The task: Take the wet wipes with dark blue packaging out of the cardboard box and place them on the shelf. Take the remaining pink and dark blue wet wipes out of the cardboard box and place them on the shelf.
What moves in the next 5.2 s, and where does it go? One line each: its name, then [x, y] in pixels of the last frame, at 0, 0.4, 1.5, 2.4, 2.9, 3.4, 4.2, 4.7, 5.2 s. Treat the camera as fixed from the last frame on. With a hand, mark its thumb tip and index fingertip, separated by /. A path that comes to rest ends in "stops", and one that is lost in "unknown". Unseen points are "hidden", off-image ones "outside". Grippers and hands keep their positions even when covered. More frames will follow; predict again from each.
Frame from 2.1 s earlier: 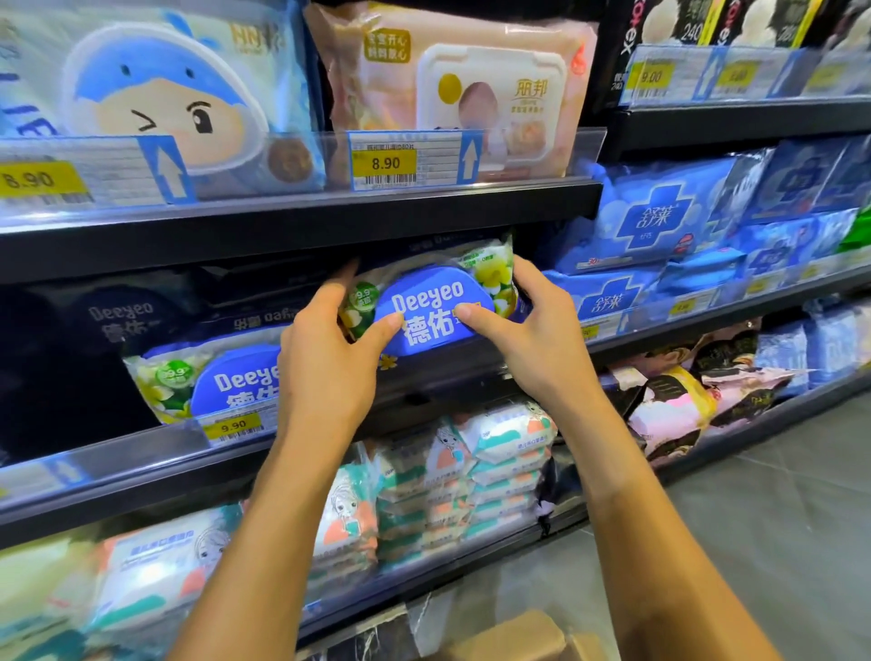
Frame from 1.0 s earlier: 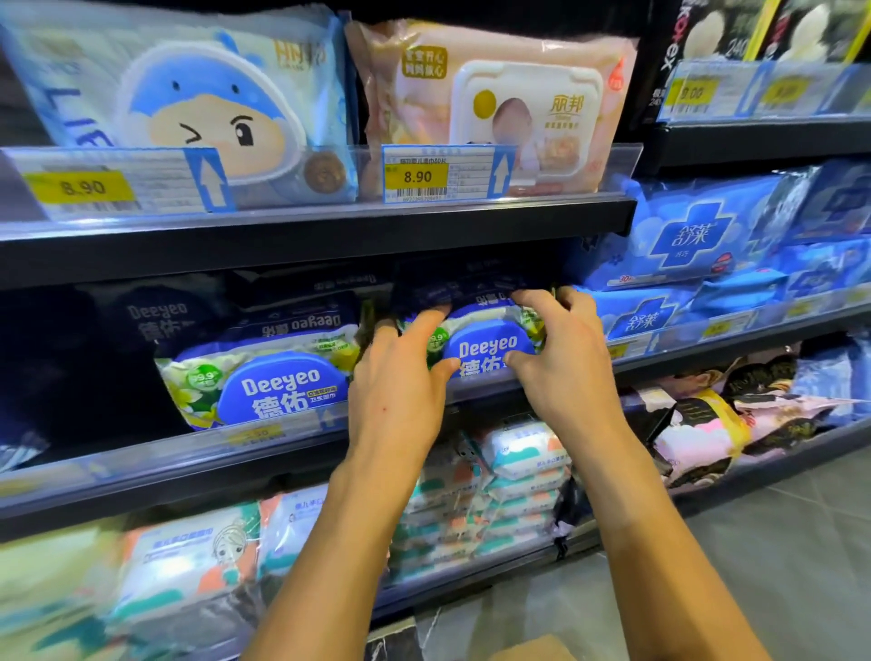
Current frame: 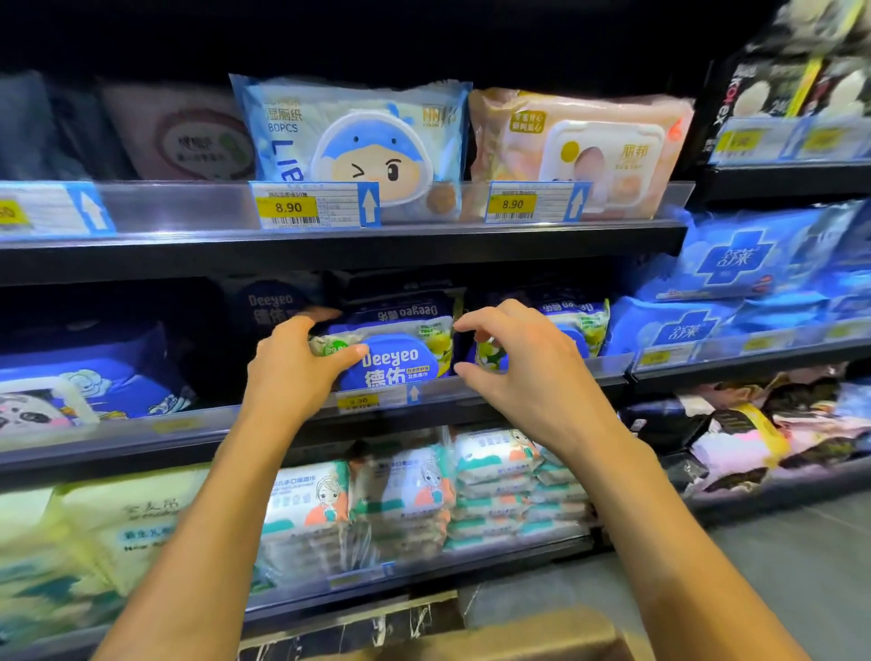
green floral Deeyeo wipes pack with blue lid: [385, 354] [410, 355] stops
left hand: [369, 344]/[337, 315] [391, 350]/[358, 315] outside outside outside outside outside outside outside
right hand: [458, 363]/[456, 326] [494, 440]/[486, 400] outside outside outside outside outside outside outside

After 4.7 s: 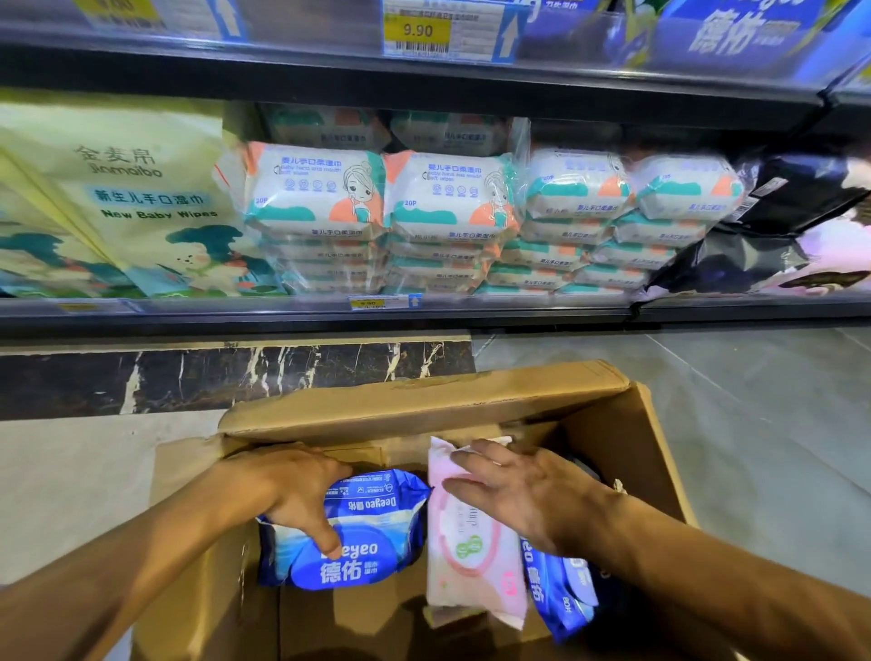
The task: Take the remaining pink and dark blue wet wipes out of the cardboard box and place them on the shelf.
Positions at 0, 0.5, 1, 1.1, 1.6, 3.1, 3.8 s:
dark blue Deeyeo wipes pack: [344, 532] [346, 529] [346, 528] [345, 529] [344, 527] [321, 453] [124, 398]
pink wipes pack: [475, 532] [480, 538] [481, 528] [481, 528] [467, 524] [620, 365] outside
left hand: [340, 552]/[352, 496] [338, 551]/[350, 501] [339, 552]/[353, 489] [339, 553]/[352, 492] [338, 552]/[355, 486] [296, 491]/[282, 416] [49, 483]/[107, 323]
right hand: [505, 508]/[454, 481] [470, 519]/[413, 470] [498, 462]/[520, 459] [481, 475]/[502, 475] [457, 574]/[471, 513] [715, 494]/[646, 285] unknown

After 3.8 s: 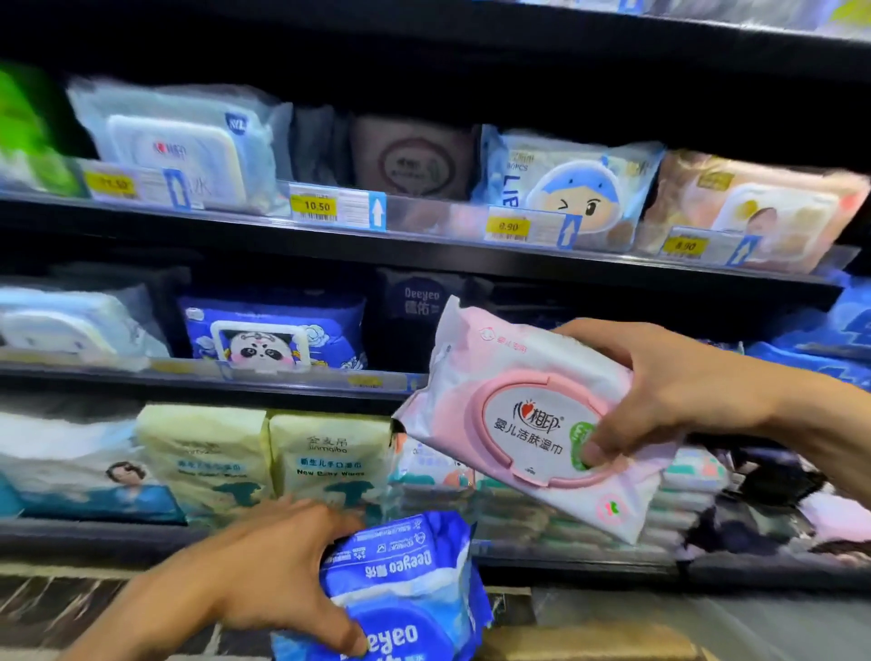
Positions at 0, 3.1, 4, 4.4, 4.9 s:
dark blue Deeyeo wipes pack: [388, 600] [337, 438] [446, 467] [482, 438] [386, 341]
pink wipes pack: [542, 420] [398, 170] [409, 167] stops
left hand: [367, 645]/[373, 554] [288, 437]/[308, 382] [456, 485]/[436, 429] [467, 430]/[433, 353] [365, 379]/[357, 304]
right hand: [593, 461]/[542, 368] [422, 170]/[398, 114] [502, 492]/[480, 383] [534, 453]/[539, 386] [434, 376]/[459, 321]

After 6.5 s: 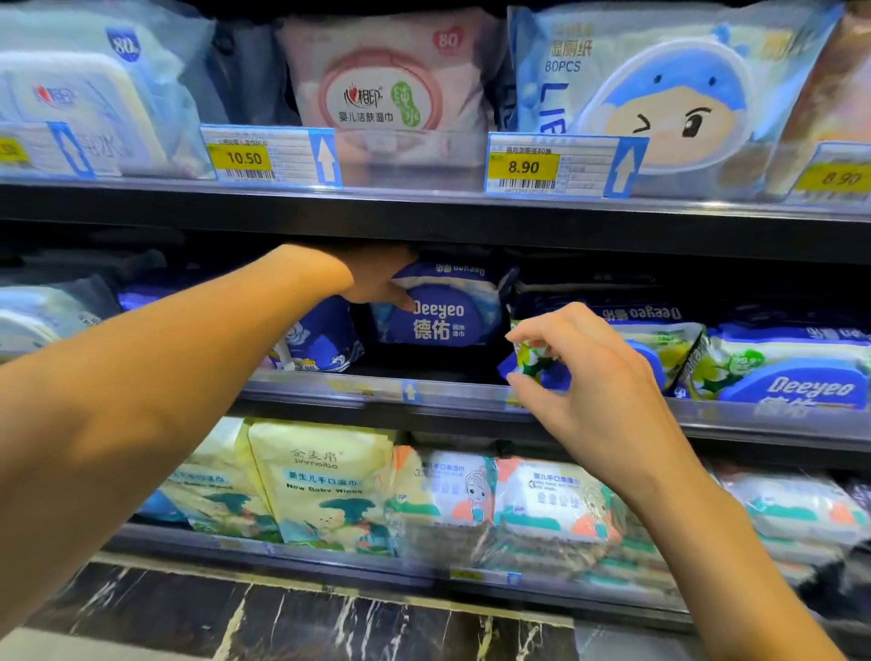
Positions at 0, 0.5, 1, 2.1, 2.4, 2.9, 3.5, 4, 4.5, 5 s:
dark blue Deeyeo wipes pack: hidden hidden hidden outside outside outside outside outside outside [541, 643]
right hand: [513, 380]/[509, 341] [472, 376]/[468, 332] [528, 517]/[495, 450] outside outside outside outside outside outside outside/[566, 553]

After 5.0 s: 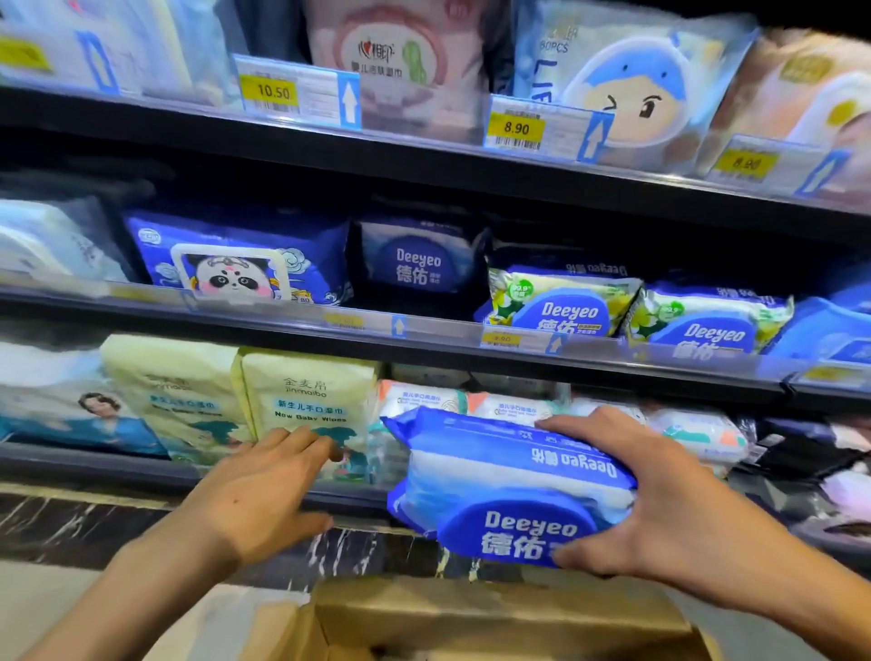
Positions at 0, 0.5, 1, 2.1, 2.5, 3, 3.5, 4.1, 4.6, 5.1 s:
dark blue Deeyeo wipes pack: [510, 491] [419, 306] [386, 262] [421, 288] [425, 285] [430, 283] [420, 282] stops
left hand: [349, 506]/[358, 435] [315, 439]/[317, 370] [357, 286]/[341, 182] [395, 292]/[392, 241] [396, 266]/[394, 232] [404, 266]/[395, 239] [392, 272]/[394, 233] [362, 314]/[356, 260] [448, 280]/[455, 237] [559, 302]/[555, 255]
right hand: [560, 576]/[532, 429] [447, 362]/[446, 259] [426, 316]/[427, 220] [447, 304]/[452, 248] [455, 278]/[461, 239] [457, 283]/[469, 236] [453, 292]/[478, 240] [494, 320]/[514, 264] [561, 306]/[576, 256] [589, 304]/[598, 263]

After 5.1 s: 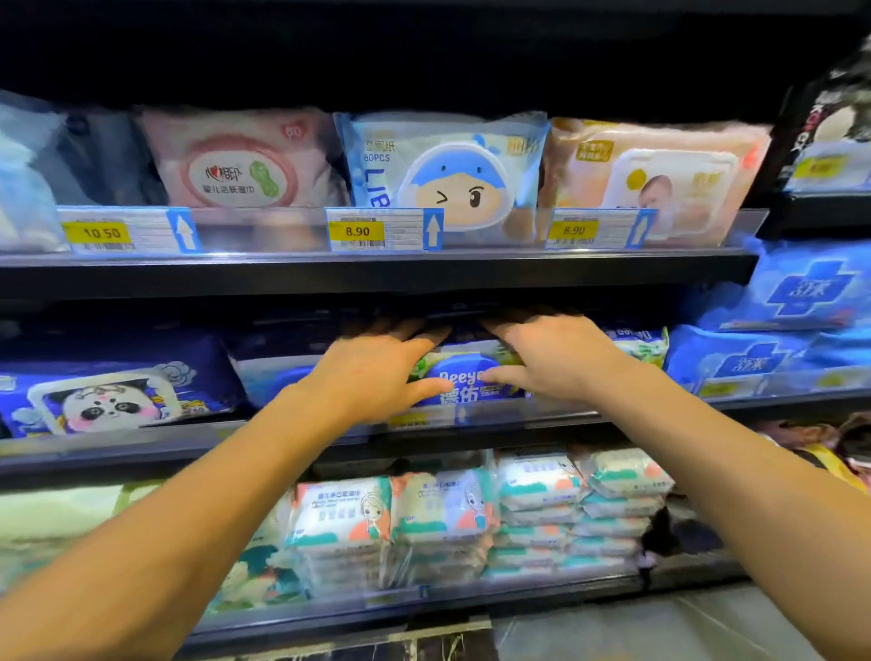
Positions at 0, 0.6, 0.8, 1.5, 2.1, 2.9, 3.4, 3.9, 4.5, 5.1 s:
left hand: [448, 373]/[441, 324] [561, 383]/[553, 318] [593, 371]/[575, 313] [577, 322]/[559, 309] [499, 370]/[482, 301] [440, 360]/[417, 308] [316, 389]/[326, 335] [204, 411]/[216, 338] [74, 394]/[88, 318] outside
right hand: [479, 368]/[485, 323] [613, 375]/[598, 324] [634, 364]/[631, 345] [587, 325]/[596, 334] [521, 350]/[520, 336] [448, 330]/[457, 304] [356, 366]/[361, 314] [301, 391]/[301, 332] [147, 387]/[140, 322] outside

